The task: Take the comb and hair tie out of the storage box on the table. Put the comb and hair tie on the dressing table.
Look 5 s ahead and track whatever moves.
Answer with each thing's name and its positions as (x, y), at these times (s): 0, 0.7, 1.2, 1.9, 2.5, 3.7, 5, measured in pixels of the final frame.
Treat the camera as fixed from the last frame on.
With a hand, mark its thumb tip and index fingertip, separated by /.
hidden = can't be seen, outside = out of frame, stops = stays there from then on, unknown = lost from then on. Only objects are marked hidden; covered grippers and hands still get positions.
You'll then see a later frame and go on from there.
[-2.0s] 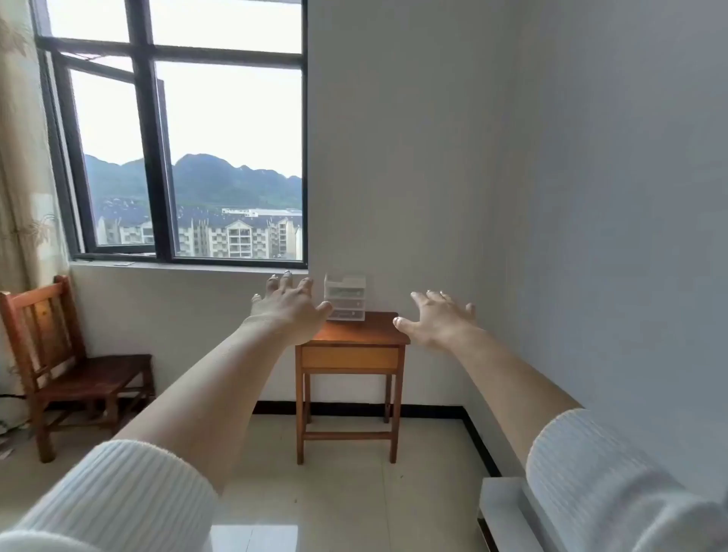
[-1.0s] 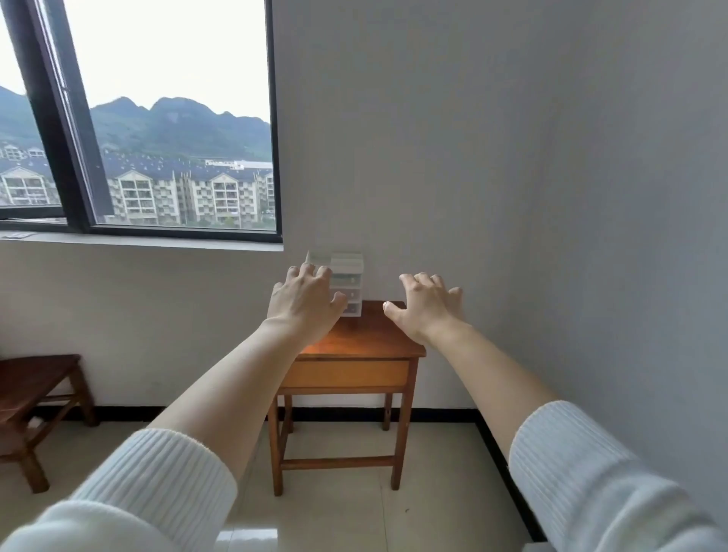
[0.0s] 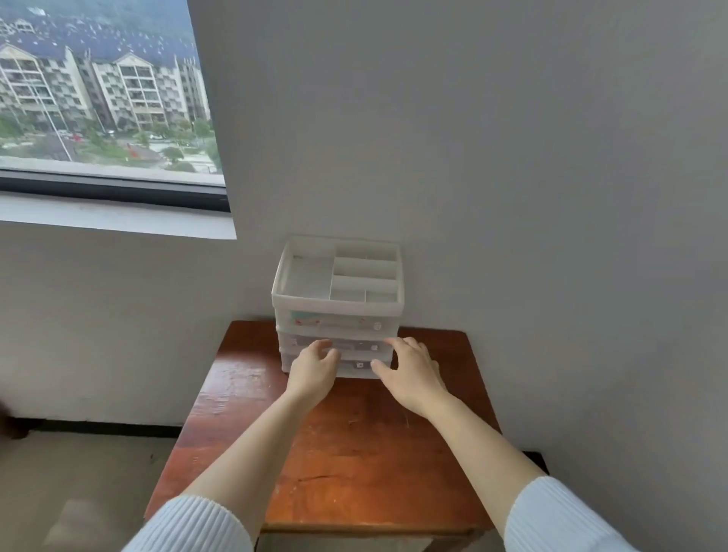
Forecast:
translucent plastic drawer: (338, 322) (330, 330) (331, 338) (324, 336) (324, 336) (324, 336) hidden
wide-tooth teal comb: hidden (322, 302) (322, 302) (322, 302) (291, 330) (233, 322) hidden
grey patterned scrunchie: hidden hidden hidden (306, 312) (276, 332) (219, 330) hidden
yellow hair tie: hidden hidden (311, 312) (284, 320) (261, 327) (214, 336) hidden
left hand: (333, 351)/(329, 339) (337, 349)/(344, 347) (302, 323)/(313, 318) (299, 314)/(305, 302) (281, 379)/(275, 345) (235, 358)/(231, 347) unknown
right hand: (373, 358)/(385, 337) (367, 337)/(365, 330) (369, 365)/(362, 361) (353, 363)/(354, 352) (324, 333)/(316, 338) (244, 335)/(259, 348) unknown

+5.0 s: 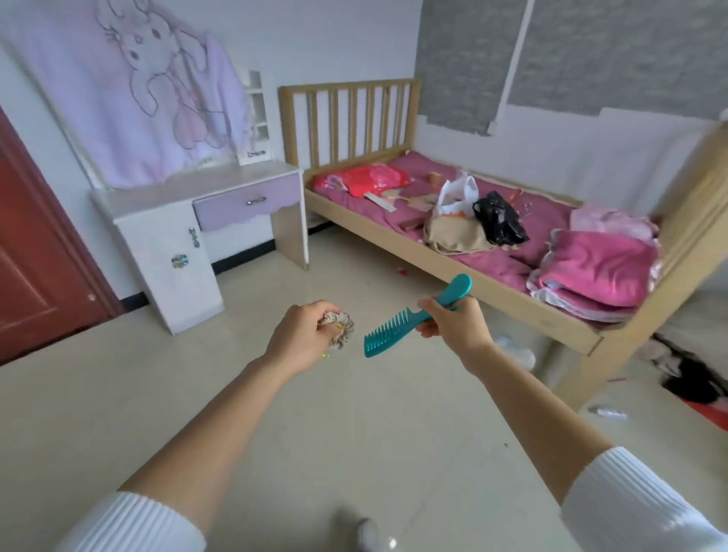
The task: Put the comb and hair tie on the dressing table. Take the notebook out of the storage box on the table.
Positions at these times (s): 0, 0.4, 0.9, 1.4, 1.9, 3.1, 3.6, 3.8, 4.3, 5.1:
wide-tooth teal comb: (414, 318) (325, 198) (245, 164) (216, 150) (199, 170) (203, 179) (203, 179) (203, 179) hidden hidden
grey patterned scrunchie: (338, 327) (271, 217) (212, 171) (189, 160) (186, 178) (186, 186) (186, 186) (186, 186) hidden hidden
yellow hair tie: (326, 352) (268, 225) (222, 197) (196, 181) (179, 170) (164, 184) (162, 185) (162, 185) hidden hidden
left hand: (337, 325)/(340, 313) (269, 214)/(270, 210) (209, 170)/(210, 168) (187, 158)/(188, 159) (184, 182)/(184, 179) (179, 194)/(174, 190) (202, 169)/(204, 167) (237, 160)/(242, 158) (336, 201)/(348, 202) outside
right hand: (423, 300)/(421, 309) (333, 184)/(329, 192) (247, 156)/(248, 160) (217, 144)/(218, 148) (207, 173)/(200, 172) (224, 186)/(216, 185) (224, 166)/(227, 166) (248, 161)/(255, 162) (328, 218)/(346, 218) outside

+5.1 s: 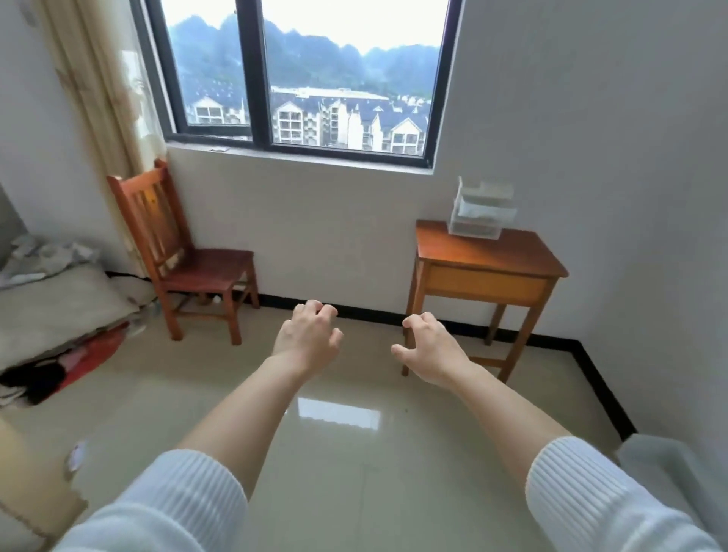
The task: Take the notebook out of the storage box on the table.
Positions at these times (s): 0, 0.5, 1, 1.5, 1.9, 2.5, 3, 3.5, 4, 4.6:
left hand: (334, 325)/(332, 309) (440, 242)/(438, 238) (468, 202)/(468, 198) (486, 200)/(478, 200) (485, 199)/(479, 205) (487, 200)/(487, 203) (474, 196)/(474, 199) (486, 203)/(486, 207) (487, 197)/(489, 199) (476, 211)/(476, 190)
right hand: (392, 342)/(405, 321) (473, 250)/(479, 239) (491, 207)/(496, 203) (497, 201)/(499, 202) (495, 205)/(496, 208) (498, 205)/(499, 207) (498, 202)/(497, 207) (493, 207)/(498, 210) (496, 204)/(505, 203) (509, 201)/(507, 204)

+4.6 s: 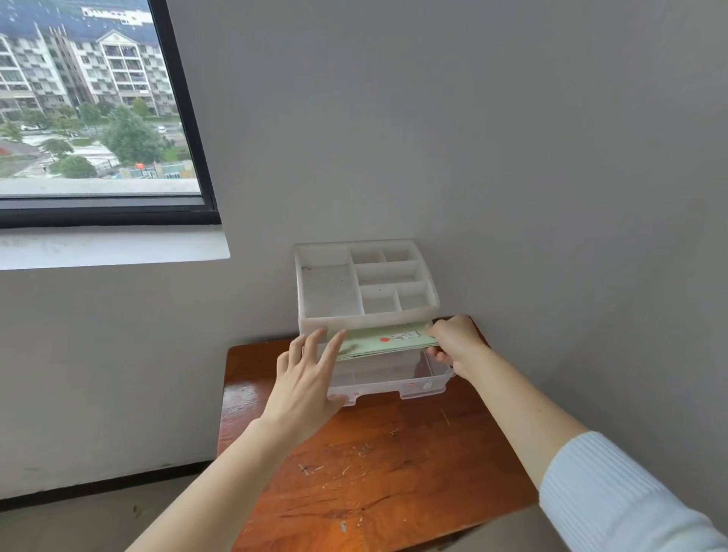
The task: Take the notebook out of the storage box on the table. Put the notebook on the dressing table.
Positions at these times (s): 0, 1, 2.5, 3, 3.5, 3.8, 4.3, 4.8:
light green notebook: (384, 340) (424, 461) outside hidden hidden hidden hidden hidden
left hand: (350, 396)/(342, 326) (348, 376)/(346, 328) unknown
right hand: (430, 333)/(425, 337) (428, 383)/(411, 371) outside unknown

